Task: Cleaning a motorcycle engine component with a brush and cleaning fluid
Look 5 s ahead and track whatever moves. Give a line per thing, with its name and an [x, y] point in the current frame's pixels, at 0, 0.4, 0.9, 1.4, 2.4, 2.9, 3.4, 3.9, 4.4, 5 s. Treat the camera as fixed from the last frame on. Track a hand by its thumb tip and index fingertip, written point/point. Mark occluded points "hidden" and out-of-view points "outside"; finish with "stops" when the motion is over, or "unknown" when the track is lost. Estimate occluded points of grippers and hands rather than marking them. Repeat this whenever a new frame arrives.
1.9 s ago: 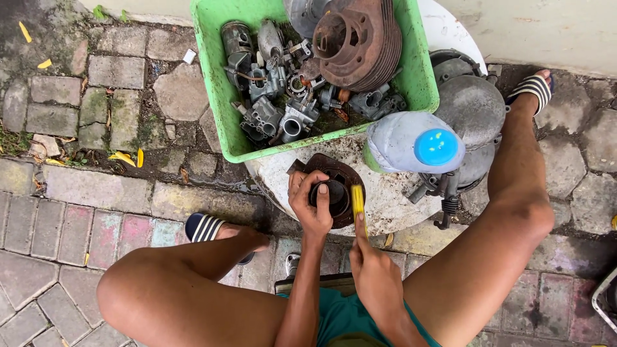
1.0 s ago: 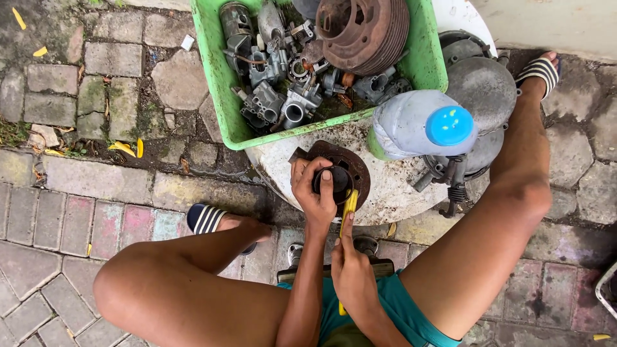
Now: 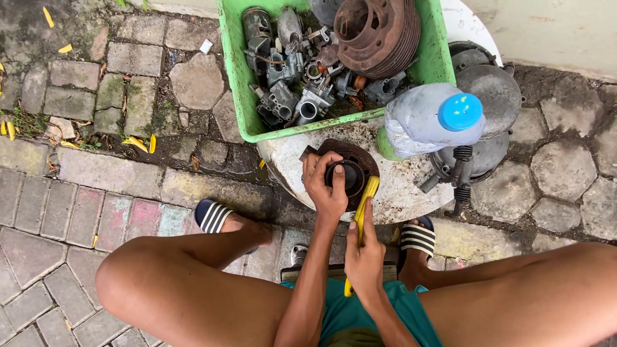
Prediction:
yellow wire brush: [359, 231] [359, 235] [360, 229] [366, 216] [365, 225] [374, 240] [373, 244] [375, 247] [361, 237] [343, 236]
right hand: [353, 228]/[371, 200] [351, 232]/[366, 203] [354, 222]/[365, 196] [361, 209]/[372, 182] [357, 220]/[374, 188] [364, 233]/[371, 205] [364, 240]/[378, 207] [365, 242]/[380, 210] [354, 234]/[369, 202] [342, 228]/[361, 200]

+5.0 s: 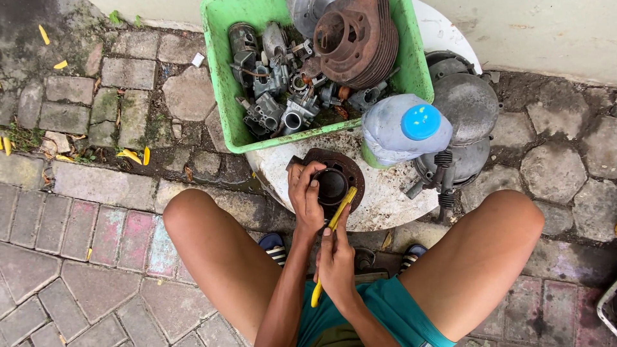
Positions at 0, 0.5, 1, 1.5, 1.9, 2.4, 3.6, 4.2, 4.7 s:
yellow wire brush: [329, 243] [335, 230] [328, 237] [326, 238] [330, 231] [337, 241] [356, 239] [368, 212] [369, 212]
right hand: [327, 235]/[346, 207] [337, 218]/[356, 193] [330, 228]/[352, 204] [327, 231]/[351, 206] [331, 221]/[356, 197] [336, 231]/[354, 201] [348, 232]/[357, 203] [357, 205]/[367, 171] [361, 212]/[368, 178]

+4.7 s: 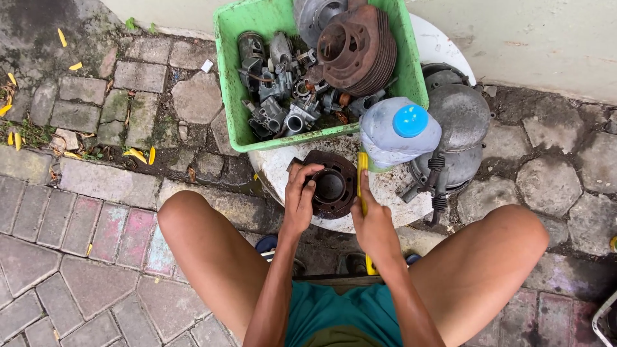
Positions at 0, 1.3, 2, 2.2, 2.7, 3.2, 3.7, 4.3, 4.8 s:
yellow wire brush: [364, 213] [324, 235] [363, 237] [357, 227] [367, 215] [362, 219] [363, 223] [345, 231] [346, 238]
left hand: [309, 180]/[322, 164] [310, 183]/[322, 169] [302, 174]/[312, 161] [313, 162]/[318, 145] [308, 172]/[308, 152] [298, 208]/[294, 166] [321, 225]/[282, 201] [306, 215]/[297, 172] [308, 216]/[296, 175]
right hand: [357, 212]/[364, 180] [322, 229]/[347, 205] [346, 229]/[354, 217] [339, 219]/[348, 236] [349, 210]/[354, 204] [342, 218]/[344, 221] [362, 225]/[382, 204] [338, 239]/[349, 209] [338, 242]/[348, 209]

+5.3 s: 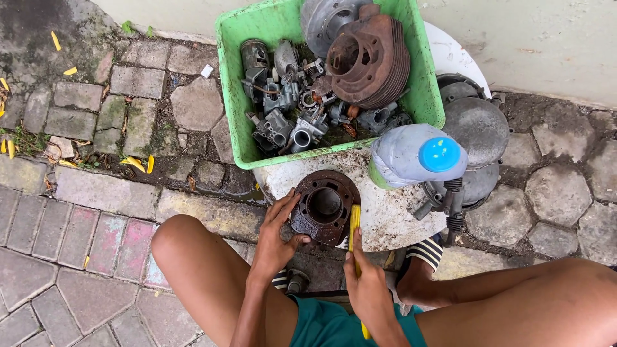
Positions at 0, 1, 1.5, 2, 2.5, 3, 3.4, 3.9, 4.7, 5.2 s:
yellow wire brush: [358, 267] [353, 244] [348, 243] [342, 259] [341, 268] [342, 267] [340, 271] [343, 263] [339, 271] [347, 250]
left hand: [313, 235]/[298, 194] [310, 236]/[298, 195] [327, 208]/[325, 174] [301, 200]/[320, 179] [296, 200]/[324, 188] [296, 195]/[327, 192] [297, 193]/[328, 193] [299, 196]/[329, 195] [299, 193]/[328, 201] [300, 193]/[328, 201]
right hand: [348, 261]/[359, 228] [346, 235]/[363, 206] [344, 236]/[361, 207] [335, 251]/[354, 221] [333, 260]/[351, 230] [337, 258]/[351, 230] [335, 264]/[349, 235] [338, 253]/[352, 226] [335, 262]/[349, 233] [342, 238]/[357, 212]

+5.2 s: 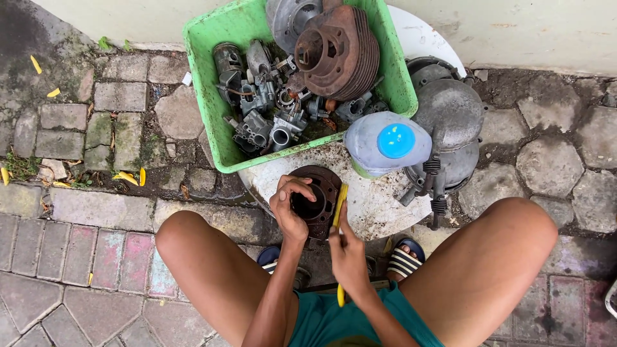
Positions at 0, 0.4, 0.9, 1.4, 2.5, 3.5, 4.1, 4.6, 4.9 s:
yellow wire brush: [338, 243] [343, 246] [346, 225] [338, 227] [360, 217] [348, 206] [339, 252] [338, 261] [337, 240]
right hand: [332, 232]/[345, 205] [335, 239]/[346, 208] [337, 220]/[348, 191] [329, 216]/[339, 182] [349, 223]/[337, 200] [334, 208]/[326, 172] [326, 247]/[341, 213] [325, 256]/[340, 220] [324, 231]/[337, 199]

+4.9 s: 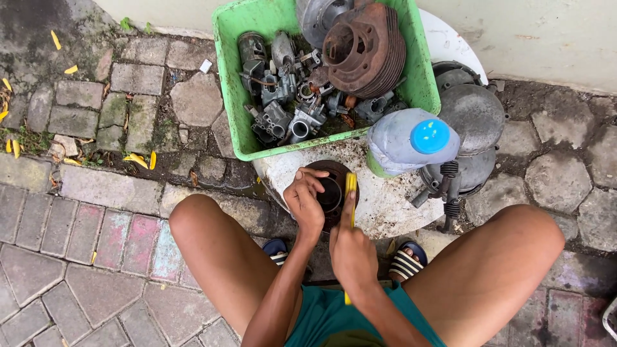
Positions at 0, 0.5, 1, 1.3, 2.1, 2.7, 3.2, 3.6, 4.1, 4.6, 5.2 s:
yellow wire brush: [349, 236] [340, 261] [336, 276] [360, 262] [356, 244] [337, 236] [347, 242] [343, 237] [343, 242] [345, 239] [378, 249]
left hand: [300, 173]/[324, 191] [301, 178]/[322, 195] [296, 174]/[322, 192] [301, 172]/[322, 188] [318, 197]/[323, 180] [297, 195]/[301, 182] [294, 197]/[298, 180] [295, 196]/[295, 180] stops
right hand: [337, 226]/[352, 195] [329, 250]/[346, 216] [323, 264]/[328, 227] [339, 257]/[328, 232] [333, 249]/[317, 223] [329, 237]/[306, 215] [326, 246]/[313, 218] [319, 241]/[305, 216] [319, 245]/[306, 218] [323, 244]/[310, 216] [358, 256]/[340, 231]

